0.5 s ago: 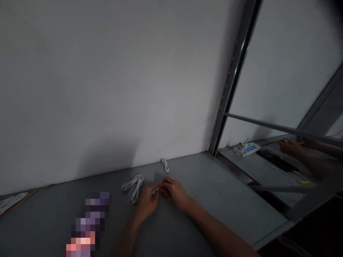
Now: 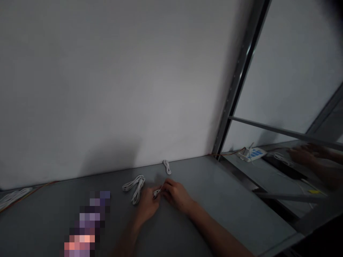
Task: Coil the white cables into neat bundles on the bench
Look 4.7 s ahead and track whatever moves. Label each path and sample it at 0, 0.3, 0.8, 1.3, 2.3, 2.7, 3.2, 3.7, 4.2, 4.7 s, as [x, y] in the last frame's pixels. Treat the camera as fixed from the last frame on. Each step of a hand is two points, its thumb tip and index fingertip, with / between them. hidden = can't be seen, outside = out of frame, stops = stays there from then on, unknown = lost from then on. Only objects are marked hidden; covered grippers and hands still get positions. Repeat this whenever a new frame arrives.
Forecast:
coiled white cable: [157, 193] [156, 194] [157, 194] [159, 194] [159, 194] [159, 190] [162, 184] [160, 185] [165, 182] [162, 190]
left hand: [161, 193]/[167, 191] [159, 195]/[167, 192] [161, 193]/[166, 191] [161, 192]/[166, 198] unknown
right hand: [164, 192]/[160, 193] [164, 193]/[158, 195] [162, 195]/[160, 198] [163, 195]/[159, 201] [163, 192]/[160, 196] [163, 193]/[160, 194] [164, 190]/[161, 194] [161, 188]/[162, 194] [165, 188]/[166, 191] [164, 190]/[163, 193]

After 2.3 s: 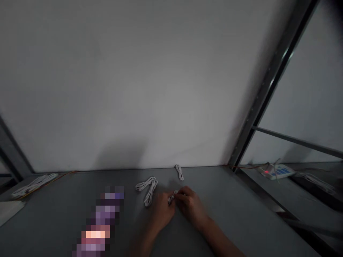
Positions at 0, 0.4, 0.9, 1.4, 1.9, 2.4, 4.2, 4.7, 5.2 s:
coiled white cable: [172, 197] [172, 193] [175, 188] [174, 188] [179, 186] [176, 194] [175, 189] [173, 192] [171, 196]
right hand: [176, 196]/[173, 200] [175, 197]/[172, 198] [177, 194]/[174, 197] [175, 192]/[175, 198] [179, 192]/[180, 195] [178, 194]/[176, 197] [176, 189]/[173, 191] unknown

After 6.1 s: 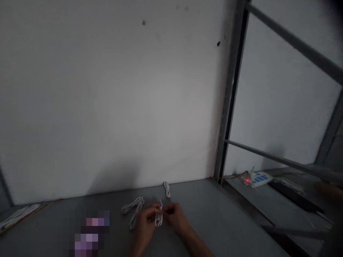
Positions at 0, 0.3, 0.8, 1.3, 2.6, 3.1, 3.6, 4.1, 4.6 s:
coiled white cable: [159, 215] [157, 214] [155, 210] [153, 211] [155, 218] [155, 216] [156, 215] [153, 216] [152, 212]
left hand: [160, 215]/[162, 215] [154, 208]/[155, 208] [160, 204]/[162, 207] [157, 204]/[162, 213] [160, 214]/[159, 210] [159, 211]/[158, 209] [158, 210]/[158, 209] [159, 214]/[158, 205] [156, 214]/[158, 200]
right hand: [159, 211]/[162, 213] [157, 215]/[160, 217] [159, 209]/[163, 214] [161, 210]/[159, 216] [162, 216]/[157, 220] [162, 216]/[159, 221] [161, 214]/[161, 219] [163, 216]/[159, 221] [160, 215]/[158, 217]

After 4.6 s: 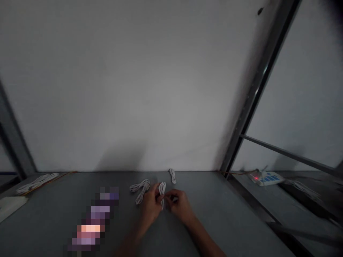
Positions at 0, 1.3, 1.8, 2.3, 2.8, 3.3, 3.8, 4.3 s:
coiled white cable: [162, 195] [164, 195] [164, 194] [146, 181] [139, 192] stops
coiled white cable: [173, 176] [173, 176] [173, 176] [173, 176] [172, 176] [171, 190] [165, 191] [169, 193]
left hand: [162, 196]/[164, 184] [167, 197]/[166, 190] [167, 197]/[163, 193] [148, 180]/[146, 176] [140, 191]/[141, 187] [162, 191]/[164, 196] unknown
right hand: [166, 198]/[163, 199] [168, 198]/[166, 200] [167, 198]/[166, 202] [175, 187]/[173, 191] [171, 186]/[170, 176] [176, 193]/[170, 195] [170, 194]/[168, 193] [172, 194]/[169, 197]

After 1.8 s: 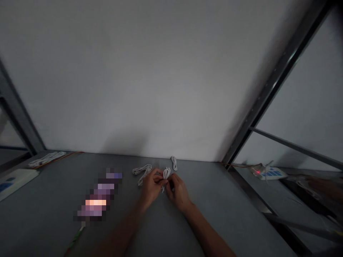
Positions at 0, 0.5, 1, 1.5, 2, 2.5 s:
coiled white cable: [166, 177] [148, 163] [140, 173] stops
coiled white cable: [174, 163] [174, 163] [173, 163] [171, 175] [166, 176] [169, 177]
left hand: [167, 181]/[163, 177] [149, 165]/[147, 161] [140, 174]/[142, 171] [162, 175]/[164, 180] unknown
right hand: [167, 182]/[166, 185] [175, 172]/[173, 177] [171, 172]/[171, 163] [175, 179]/[170, 180] [170, 179]/[168, 178] [171, 179]/[169, 182]

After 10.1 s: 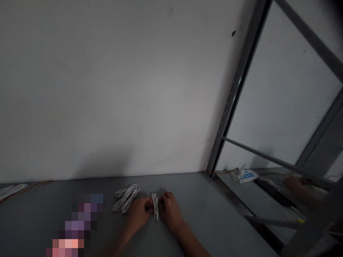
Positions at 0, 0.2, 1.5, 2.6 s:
right hand: [162, 202]/[158, 205] [162, 204]/[158, 207] [164, 206]/[160, 209] [162, 209]/[159, 210]

